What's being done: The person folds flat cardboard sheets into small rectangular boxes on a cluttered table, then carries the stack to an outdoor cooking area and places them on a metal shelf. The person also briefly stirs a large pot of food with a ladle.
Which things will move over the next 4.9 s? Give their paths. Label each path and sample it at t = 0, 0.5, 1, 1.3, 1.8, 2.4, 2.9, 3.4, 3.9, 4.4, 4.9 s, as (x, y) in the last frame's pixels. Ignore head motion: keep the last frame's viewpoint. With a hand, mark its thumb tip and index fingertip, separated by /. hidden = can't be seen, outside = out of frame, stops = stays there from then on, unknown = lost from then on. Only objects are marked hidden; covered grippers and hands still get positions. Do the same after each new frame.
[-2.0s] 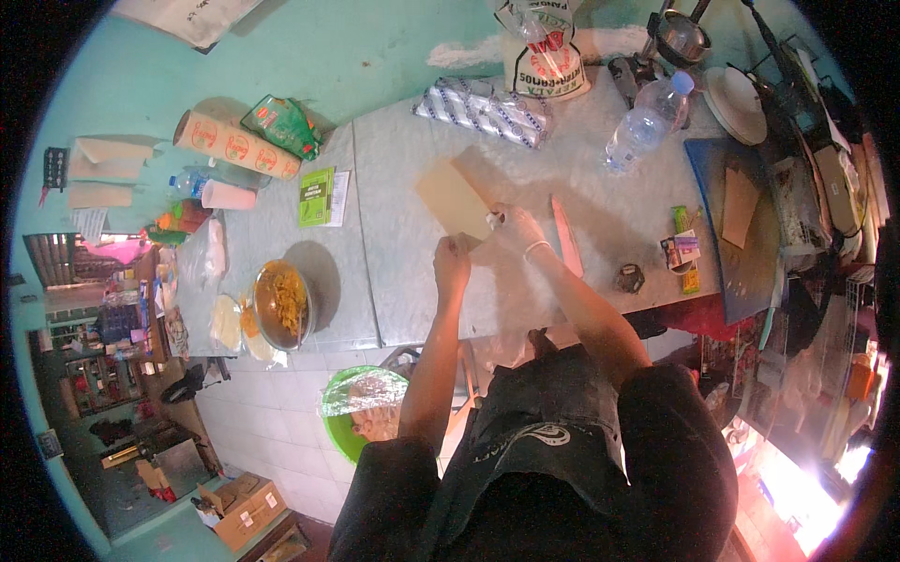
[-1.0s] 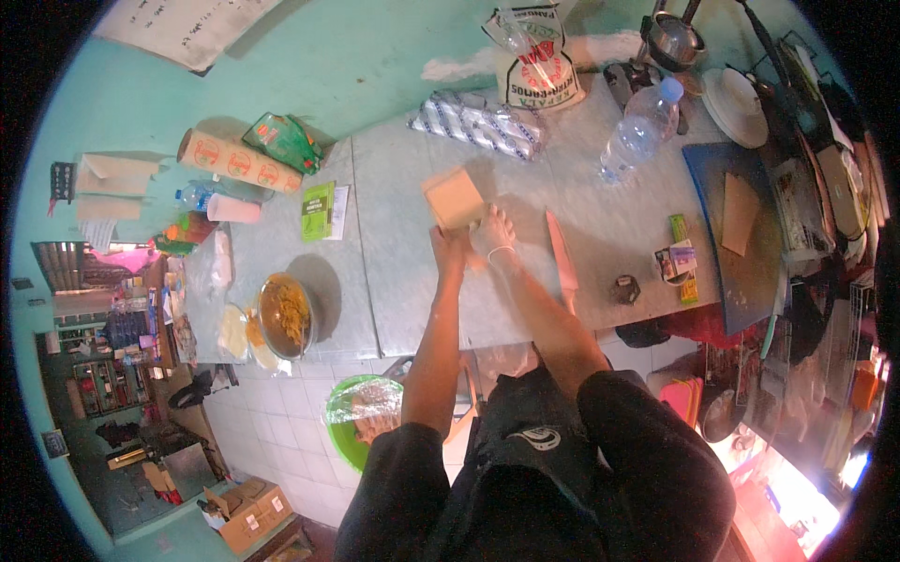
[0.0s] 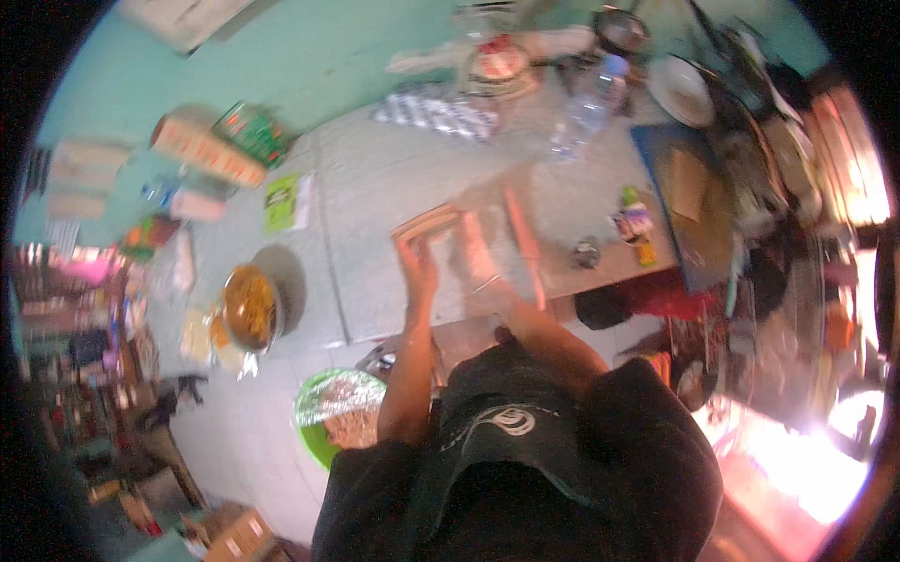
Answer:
stack of brown cardboard sheets: (426, 223) (405, 256) (400, 314) (439, 322) (545, 307) (647, 183) (644, 192) (648, 199) (688, 207) (676, 217) (668, 217)
small pile of brown cardboard sheets: (686, 184) (686, 184) (686, 184) (686, 184) (686, 184) (686, 184) (686, 184) (685, 192) (710, 203) (703, 215) (691, 215)
pink kitchen knife: (525, 244) (519, 235) (486, 252) (650, 248) (722, 242) stops
left hand: (421, 236)/(415, 227) (407, 274)/(397, 262) (405, 328)/(389, 314) (441, 338)/(429, 320) (543, 332)/(536, 314) (646, 192)/(625, 166) (637, 217)/(612, 201) (638, 220)/(623, 212) (662, 206)/(655, 195) (656, 209)/(648, 178) (652, 212)/(646, 191)
right hand: (453, 242)/(455, 212) (523, 290)/(535, 262) (501, 303)/(494, 279) (616, 314)/(629, 301) (689, 233)/(697, 228) (672, 194)/(676, 187) (654, 158)/(665, 148) (660, 187)/(656, 163) (715, 221)/(718, 207) (690, 230)/(700, 220) (685, 237)/(695, 227)

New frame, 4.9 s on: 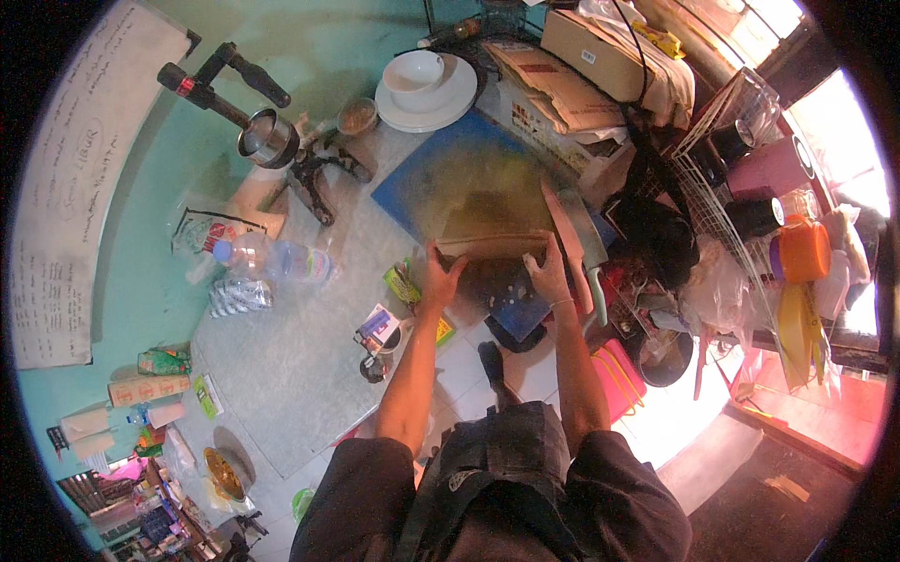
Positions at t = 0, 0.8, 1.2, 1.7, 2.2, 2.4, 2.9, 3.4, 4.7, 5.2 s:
stack of brown cardboard sheets: (491, 246) (492, 248) (479, 249) (495, 241) (527, 385) (554, 462) (690, 487) (780, 438) (733, 359) (777, 317)
left hand: (463, 255)/(446, 236) (471, 260)/(449, 237) (467, 260)/(452, 236) (470, 252)/(456, 234) (500, 373)/(498, 354) (530, 443)/(535, 436) (699, 492)/(714, 468) (788, 442)/(785, 422) (741, 365)/(730, 356) (779, 327)/(775, 313)
right hand: (527, 252)/(540, 230) (528, 264)/(537, 232) (479, 267)/(493, 225) (532, 252)/(548, 215) (560, 403)/(560, 382) (576, 482)/(577, 467) (666, 516)/(663, 500) (709, 487)/(713, 481) (741, 426)/(740, 421) (747, 418)/(744, 416)

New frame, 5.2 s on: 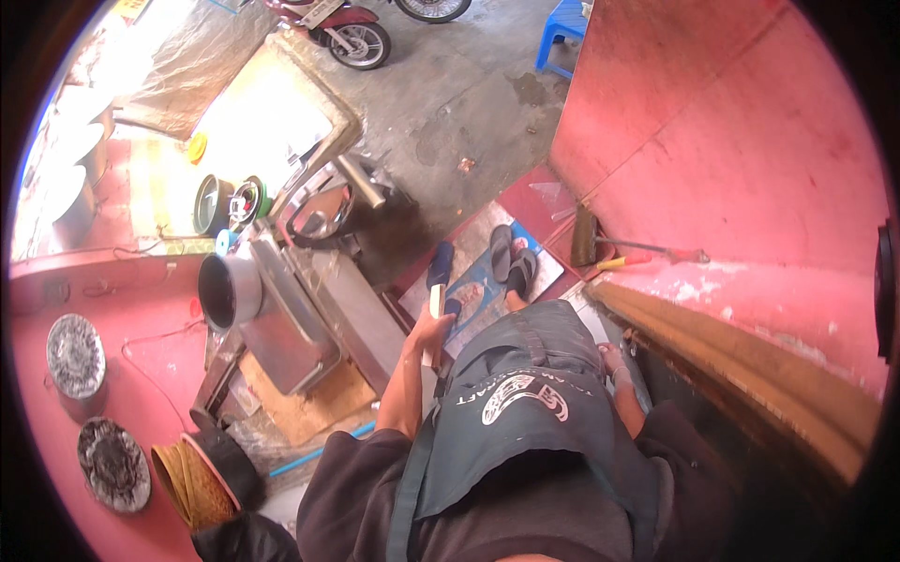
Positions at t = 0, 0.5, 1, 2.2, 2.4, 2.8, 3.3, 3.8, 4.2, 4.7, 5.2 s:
stack of brown cardboard sheets: (437, 312) (426, 266) (422, 72) outside outside outside outside outside outside outside outside
left hand: (453, 314)/(436, 302) (439, 259)/(430, 262) (431, 67)/(420, 73) outside outside outside outside outside outside outside outside
right hand: (599, 345)/(597, 341) (591, 211)/(588, 211) (563, 121)/(561, 126) outside outside outside outside outside outside outside outside

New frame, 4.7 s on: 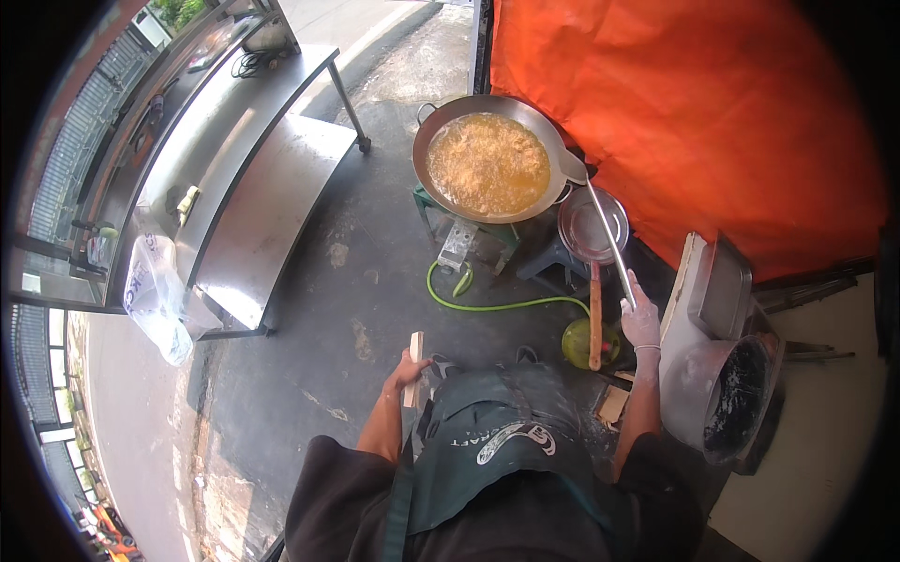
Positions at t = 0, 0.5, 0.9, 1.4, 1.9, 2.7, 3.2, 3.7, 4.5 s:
stack of brown cardboard sheets: (413, 368) (398, 397) (393, 404) (407, 410) (418, 418) (411, 423) (408, 425) (408, 420) (409, 418)
long-handled metal ladle: (602, 222) (494, 224) (488, 177) (505, 160) (511, 186) (492, 187) (495, 159) (505, 176) (525, 205)
left hand: (431, 364)/(412, 353) (410, 386)/(401, 387) (403, 390)/(392, 393) (422, 403)/(409, 406) (432, 413)/(419, 415) (427, 418)/(413, 416) (421, 417)/(411, 420) (423, 413)/(411, 416) (425, 412)/(410, 413)
right hand: (622, 304)/(628, 270) (524, 266)/(525, 248) (501, 215)/(504, 200) (505, 202)/(508, 184) (509, 218)/(512, 209) (499, 217)/(499, 211) (499, 198)/(500, 182) (506, 202)/(507, 194) (559, 229)/(560, 236)

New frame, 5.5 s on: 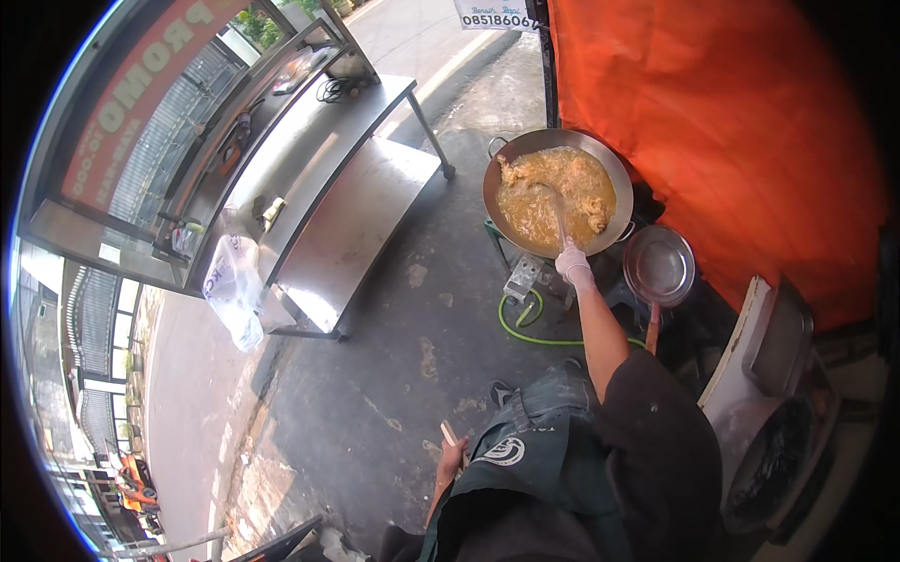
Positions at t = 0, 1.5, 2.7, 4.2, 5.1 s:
stack of brown cardboard sheets: (453, 441) (454, 421) (455, 425) (458, 436) (453, 439)
long-handled metal ladle: (558, 219) (549, 217) (559, 202) (613, 239) (544, 213)
right hand: (560, 256)/(565, 240) (558, 233)/(557, 238) (572, 252)/(581, 238) (617, 293)/(629, 270) (547, 262)/(556, 245)

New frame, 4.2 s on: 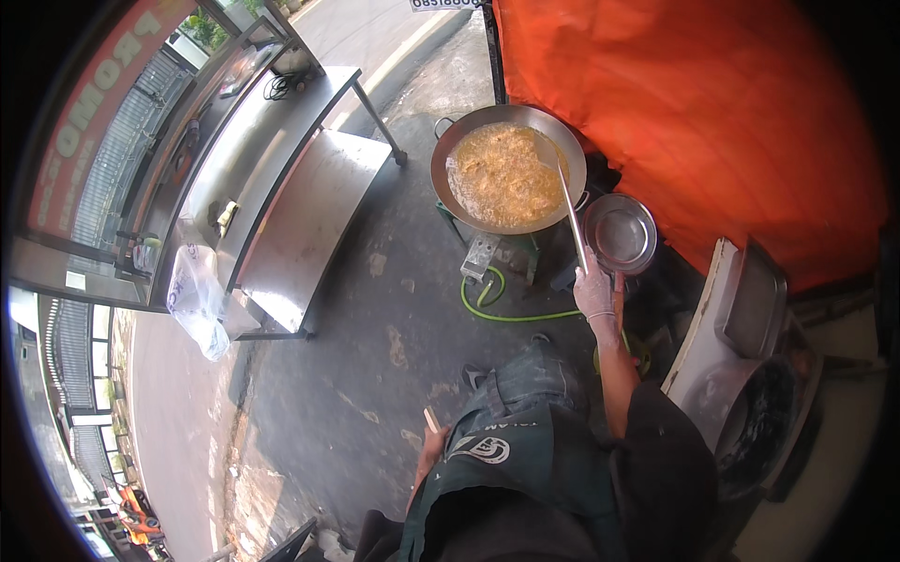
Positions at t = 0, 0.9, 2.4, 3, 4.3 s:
stack of brown cardboard sheets: (433, 426) (429, 429) (423, 405) (429, 425) (375, 379)
long-handled metal ladle: (571, 215) (499, 194) (659, 258) (629, 299) (600, 298)
left hand: (448, 424)/(435, 424) (446, 429)/(436, 429) (441, 407)/(425, 402) (447, 414)/(424, 405) (377, 361)/(363, 360)
right hand: (579, 269)/(590, 245) (505, 243)/(513, 226) (645, 313)/(656, 302) (632, 342)/(638, 337) (481, 280)/(476, 270)

